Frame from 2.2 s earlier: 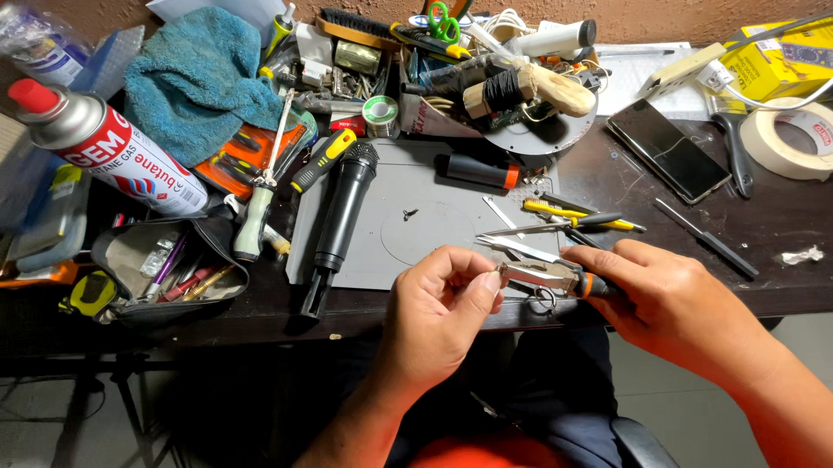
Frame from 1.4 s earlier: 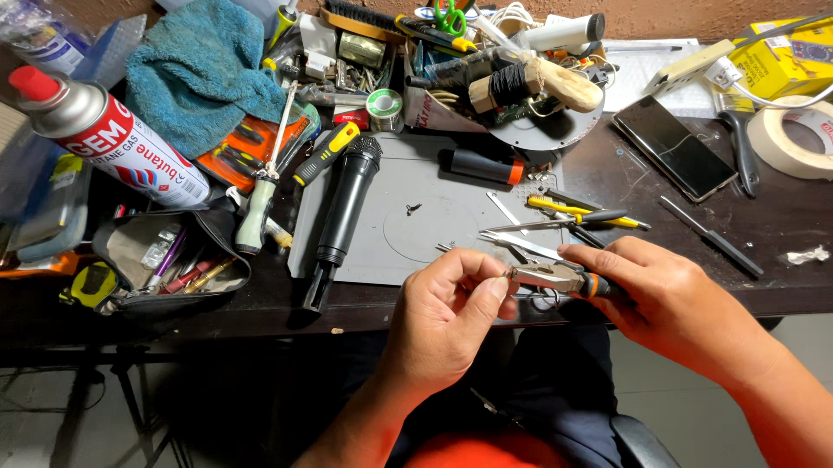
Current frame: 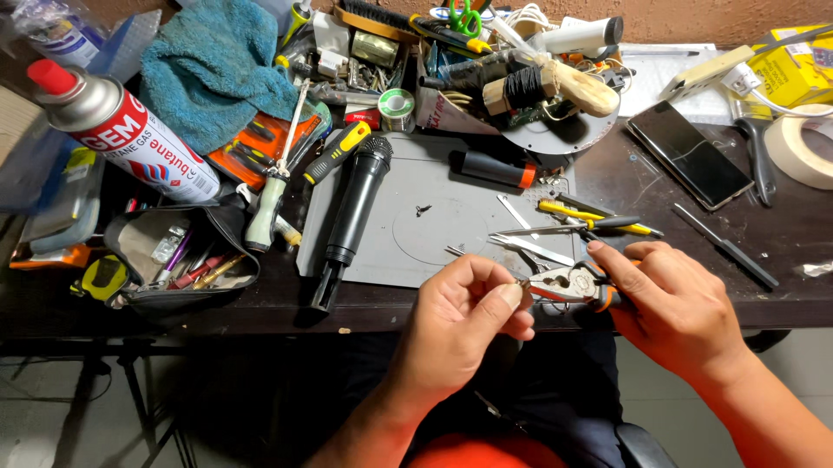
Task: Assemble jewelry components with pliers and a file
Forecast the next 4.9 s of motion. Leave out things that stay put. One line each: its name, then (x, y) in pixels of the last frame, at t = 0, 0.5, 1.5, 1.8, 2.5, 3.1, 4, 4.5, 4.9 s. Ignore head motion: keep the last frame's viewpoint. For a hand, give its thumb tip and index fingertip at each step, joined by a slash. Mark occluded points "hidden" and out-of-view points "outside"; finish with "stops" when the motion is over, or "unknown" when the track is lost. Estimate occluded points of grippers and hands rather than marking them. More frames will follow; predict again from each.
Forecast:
combination pliers with orange and grey handles: (601, 287) (599, 283) (589, 290) (589, 292) (627, 253) (641, 243) (619, 292) (614, 302) (613, 303)
tiny metal jewelry piece: (523, 283) (505, 262) (511, 262) (516, 264) (487, 250) (492, 247) (538, 271) (536, 275) (532, 280)
left hand: (517, 289)/(514, 293) (501, 274)/(501, 255) (504, 275)/(507, 259) (506, 276)/(511, 263) (481, 261)/(487, 249) (488, 255)/(492, 247) (531, 282)/(532, 272) (532, 286)/(532, 281) (525, 288)/(527, 281)
right hand: (605, 283)/(600, 247) (612, 284)/(584, 245) (589, 297)/(571, 263) (576, 310)/(566, 264) (627, 280)/(624, 242) (639, 273)/(646, 237) (623, 297)/(600, 255) (604, 320)/(591, 274) (605, 318)/(588, 274)

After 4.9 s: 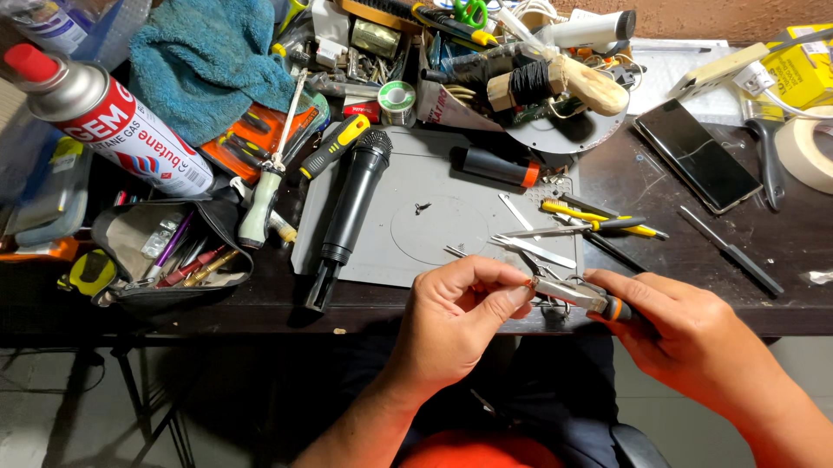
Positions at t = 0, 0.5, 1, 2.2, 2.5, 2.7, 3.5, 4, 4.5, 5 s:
combination pliers with orange and grey handles: (614, 307) (610, 306) (618, 299) (665, 274) stops
tiny metal jewelry piece: (534, 283) (526, 291) (523, 295) (458, 250) (454, 249) (460, 254) (451, 247) (452, 245) (522, 223) (521, 259)
small metal ring-shaped jewelry component: hidden hidden hidden hidden hidden hidden hidden hidden (548, 218) (565, 249)
left hand: (526, 292)/(528, 284) (518, 297)/(519, 296) (511, 294)/(510, 292) (450, 257)/(453, 246) (452, 260)/(453, 249) (452, 261)/(454, 250) (441, 253)/(450, 244) (441, 251)/(449, 242) (511, 229)/(521, 218) (517, 258)/(520, 252)
right hand: (606, 321)/(590, 276) (628, 295)/(598, 264) (623, 302)/(597, 262) (714, 338)/(681, 342) unknown

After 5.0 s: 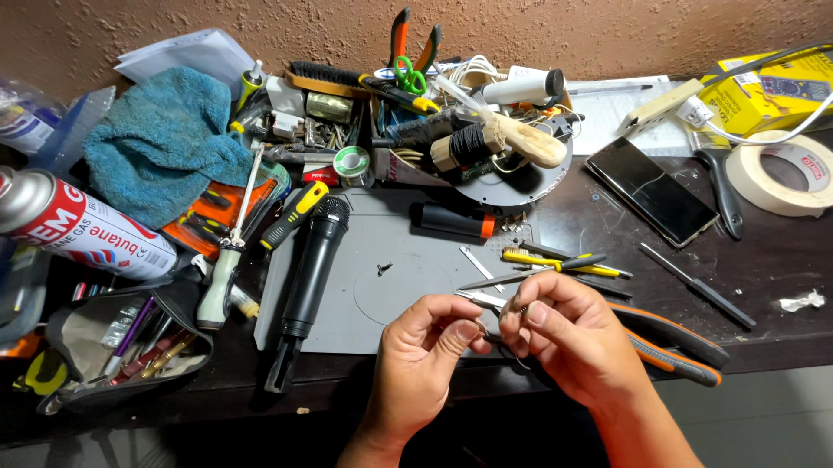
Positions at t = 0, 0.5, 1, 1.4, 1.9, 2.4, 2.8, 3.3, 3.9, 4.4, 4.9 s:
small metal ring-shaped jewelry component: (523, 309) (506, 325) (504, 331) (502, 334) stops
left hand: (475, 323)/(479, 316) (482, 326)/(482, 322) (483, 327)/(483, 323) (485, 329)/(488, 323) stops
right hand: (530, 310)/(521, 304) (514, 321)/(509, 325) (511, 329)/(505, 334) (511, 330)/(502, 336) (510, 330)/(503, 337) (510, 329)/(504, 333) (510, 330)/(503, 334) (512, 330)/(504, 333) (507, 333)/(507, 333) (505, 339)/(502, 327) (506, 338)/(501, 334)

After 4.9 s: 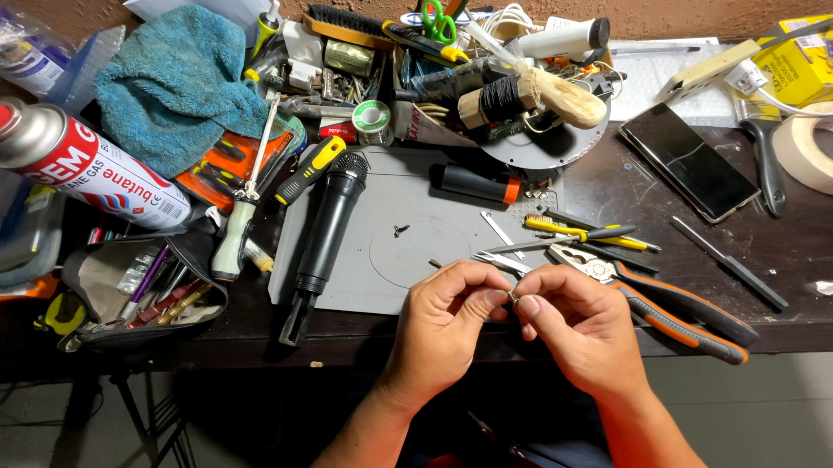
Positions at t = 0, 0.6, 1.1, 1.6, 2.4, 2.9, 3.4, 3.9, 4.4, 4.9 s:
small metal ring-shaped jewelry component: (514, 299) (515, 300) (518, 293) (516, 292) (515, 294) (515, 293) (511, 291) (510, 291) (515, 294) (524, 281)
right hand: (524, 301)/(519, 296) (521, 298)/(516, 299) (528, 293)/(522, 287) (527, 287)/(517, 291) (525, 290)/(515, 291) (525, 290)/(516, 291) (520, 291)/(515, 289) (519, 290)/(514, 291) (526, 290)/(518, 295) (534, 284)/(525, 277)

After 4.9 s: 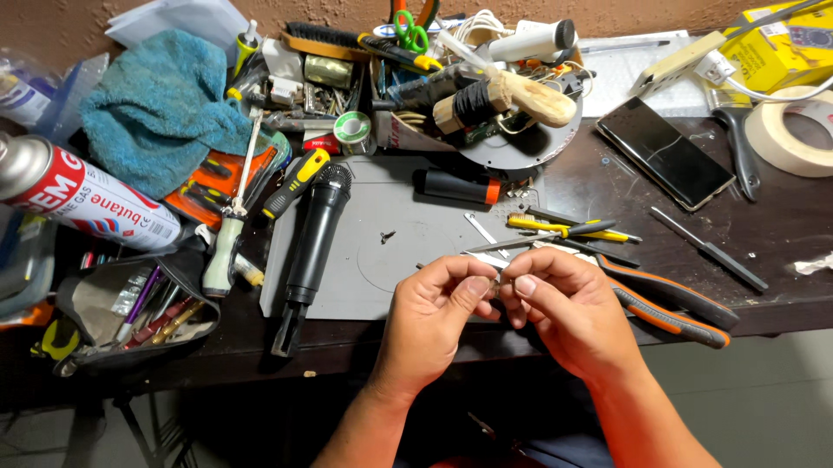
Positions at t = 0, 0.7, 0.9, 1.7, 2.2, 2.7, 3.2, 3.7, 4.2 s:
tiny metal jewelry piece: (495, 279) (507, 267) (502, 269) (505, 268) (508, 268) (511, 269) (499, 271) stops
small metal ring-shaped jewelry component: (506, 281) (519, 262) (520, 263) (519, 261) (517, 261) (517, 261) (511, 262) stops
left hand: (485, 281)/(495, 276) (498, 273)/(506, 263) (495, 269)/(497, 263) (500, 275)/(499, 265) (505, 277)/(508, 269) (512, 278)/(515, 272) (493, 278)/(490, 280) stops
right hand: (516, 283)/(508, 276) (528, 267)/(526, 258) (528, 264)/(526, 247) (527, 258)/(520, 251) (530, 253)/(523, 256) (531, 252)/(525, 263) (525, 257)/(525, 247) (514, 263)/(516, 251) (515, 260)/(515, 255)

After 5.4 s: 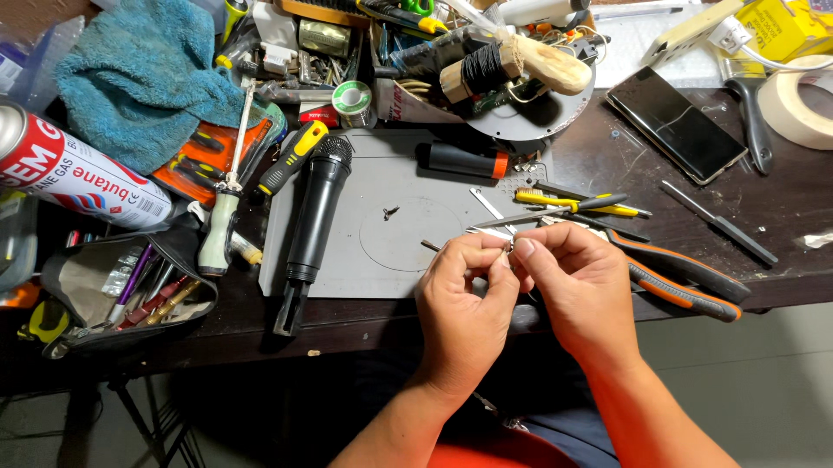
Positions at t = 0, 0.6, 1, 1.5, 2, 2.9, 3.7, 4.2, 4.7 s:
tiny metal jewelry piece: (508, 248) (503, 248) (504, 249) (505, 249) (505, 250) (514, 257) (530, 272) (543, 277) (540, 271)
small metal ring-shaped jewelry component: (513, 243) (509, 243) (510, 245) (511, 245) (510, 245) (520, 252) (543, 269) (555, 280) (551, 274)
left hand: (501, 257)/(500, 261) (496, 256)/(494, 261) (497, 258)/(497, 264) (501, 259)/(500, 263) (496, 257)/(501, 266) (500, 263)/(508, 267) (521, 274)/(529, 276) (534, 282)/(541, 289) (533, 277)/(537, 277)
right hand: (517, 243)/(515, 239) (514, 244)/(514, 241) (517, 241)/(515, 240) (517, 243)/(515, 242) (518, 246)/(518, 241) (537, 251)/(531, 258) (553, 271)/(547, 270) (562, 280)/(561, 283) (560, 282)/(560, 278)

